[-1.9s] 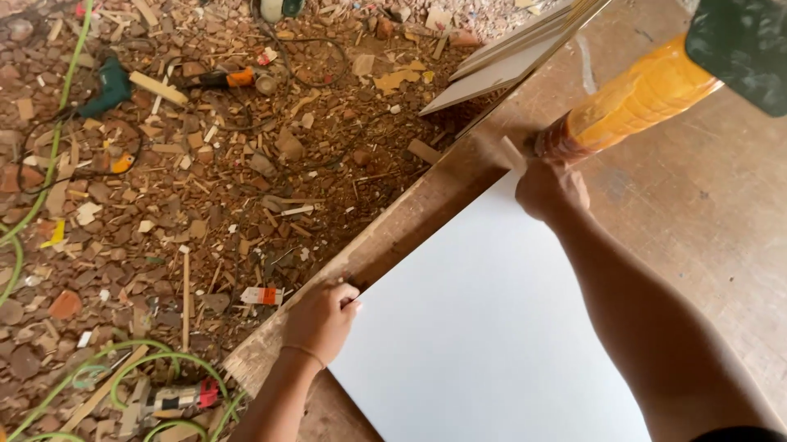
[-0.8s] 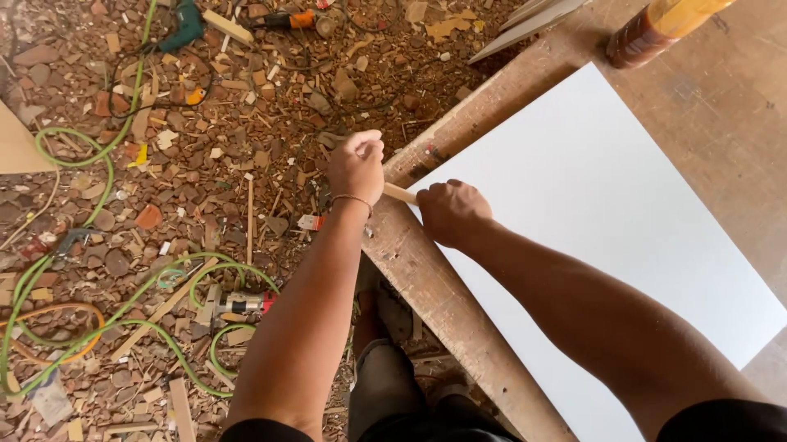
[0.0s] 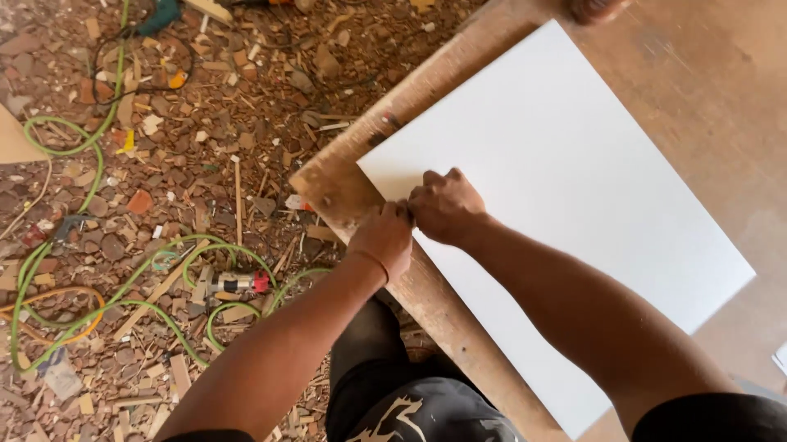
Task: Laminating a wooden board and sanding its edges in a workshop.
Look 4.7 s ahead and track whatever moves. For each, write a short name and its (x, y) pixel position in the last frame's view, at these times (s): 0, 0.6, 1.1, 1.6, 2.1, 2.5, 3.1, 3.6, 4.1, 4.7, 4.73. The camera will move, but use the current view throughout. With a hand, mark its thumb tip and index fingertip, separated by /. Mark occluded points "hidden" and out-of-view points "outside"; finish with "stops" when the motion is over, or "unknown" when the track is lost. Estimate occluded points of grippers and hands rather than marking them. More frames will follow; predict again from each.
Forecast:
small pale wooden block: (411, 211) (571, 390) (573, 420) (642, 341) (683, 258) (691, 269) (611, 367) (539, 411) (589, 355) (676, 245) (676, 244)
left hand: (402, 248)/(400, 219) (550, 427)/(551, 401) (567, 414)/(567, 399) (635, 331)/(633, 320) (673, 250)/(662, 250) (679, 255)/(667, 255) (603, 352)/(589, 346) (539, 400)/(530, 394) (582, 343)/(589, 330) (664, 235)/(655, 235) (667, 231)/(660, 231)
right hand: (415, 211)/(423, 218) (571, 411)/(574, 406) outside/(589, 416) (649, 358)/(654, 330) (698, 277)/(695, 257) (703, 283)/(699, 270) (624, 385)/(610, 363) (553, 433)/(549, 406) (598, 372)/(601, 344) (688, 261)/(688, 240) (691, 257)/(691, 237)

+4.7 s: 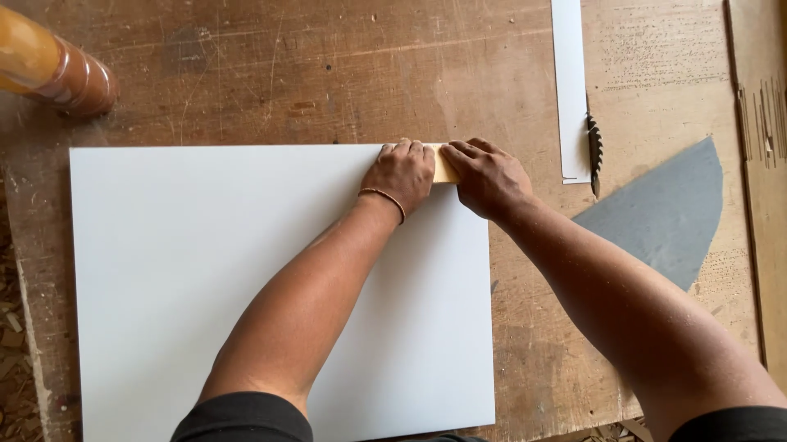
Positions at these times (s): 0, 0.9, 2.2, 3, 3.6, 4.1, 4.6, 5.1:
small pale wooden block: (439, 163) (439, 203) (407, 424) (428, 179) (425, 270) outside (383, 408) (399, 213)
left hand: (420, 159)/(419, 158) (424, 195)/(427, 186) (388, 424)/(390, 401) (411, 173)/(412, 165) (402, 268)/(399, 267) outside/(367, 437) (367, 408)/(361, 388) (378, 212)/(377, 208)
right hand: (461, 167)/(445, 143) (465, 214)/(449, 190) (425, 434)/(418, 402) (450, 193)/(438, 166) (452, 287)/(434, 276) outside/(398, 431) (394, 421)/(388, 386) (418, 224)/(400, 201)

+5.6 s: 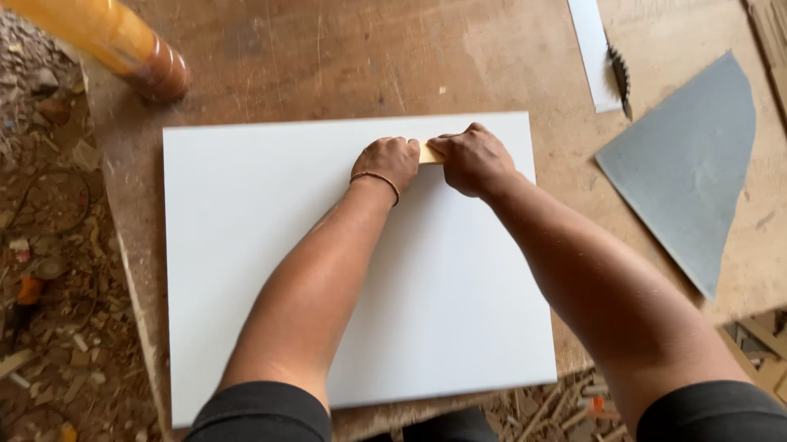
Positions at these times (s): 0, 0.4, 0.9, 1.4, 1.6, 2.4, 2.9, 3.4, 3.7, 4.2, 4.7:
small pale wooden block: (427, 152) (429, 304) (400, 393) (398, 324) (399, 255) (383, 148) (376, 330) (349, 394) (356, 326) (356, 153) (357, 205)
left hand: (406, 149)/(407, 152) (408, 304)/(406, 305) (383, 392)/(381, 387) (384, 318)/(383, 304) (386, 255)/(384, 245) (370, 142)/(372, 130) (361, 324)/(360, 316) (338, 391)/(339, 377) (340, 322)/(340, 309) (344, 152)/(346, 147) (345, 198)/(347, 198)
right hand: (453, 158)/(437, 152) (455, 306)/(445, 308) (421, 406)/(410, 380) (411, 330)/(399, 297) (410, 263)/(397, 235) (397, 156)/(386, 126) (386, 335)/(381, 319) (360, 414)/(346, 372) (367, 331)/(356, 299) (367, 164)/(354, 140) (372, 213)/(359, 205)

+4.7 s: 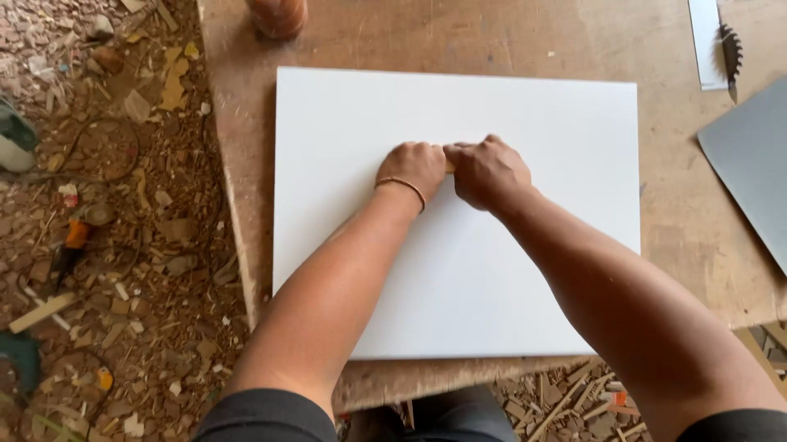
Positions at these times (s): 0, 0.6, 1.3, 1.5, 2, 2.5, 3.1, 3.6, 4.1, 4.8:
white laminated board: (460, 211) (460, 211) (460, 211) (460, 211) (460, 211) (460, 211) (434, 238) (474, 214) (481, 167) (493, 174)
small pale wooden block: (449, 162) (416, 337) (426, 212) (424, 141) (415, 114) (412, 254) (413, 352) (417, 358) (409, 217) (422, 45)
left hand: (433, 156)/(432, 158) (404, 338)/(400, 324) (411, 209)/(410, 200) (410, 141)/(408, 136) (402, 111)/(404, 108) (397, 250)/(396, 248) (336, 358)/(293, 290) (411, 377)/(391, 323) (397, 230)/(396, 192) (376, 159)/(339, 132)
right hand: (472, 166)/(455, 160) (436, 352)/(424, 318) (438, 220)/(423, 193) (440, 149)/(423, 128) (435, 124)/(425, 112) (429, 260)/(422, 250) (435, 370)/(422, 339) (437, 370)/(420, 328) (425, 224)/(406, 195) (448, 61)/(439, 63)

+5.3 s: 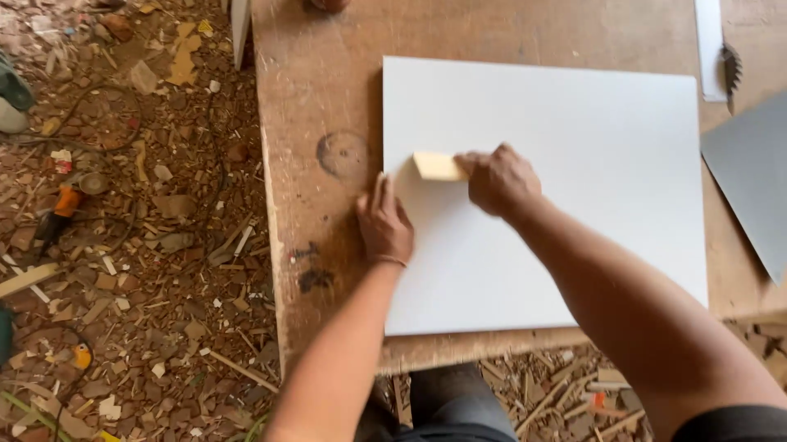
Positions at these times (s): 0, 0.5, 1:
white laminated board: (545, 194) (520, 182) (536, 196)
small pale wooden block: (450, 167) (448, 313) (413, 186)
left hand: (397, 201)/(390, 175) (400, 268)/(385, 241) (405, 257)/(394, 261)
right hand: (481, 173)/(462, 163) (470, 318)/(454, 294) (437, 191)/(423, 179)

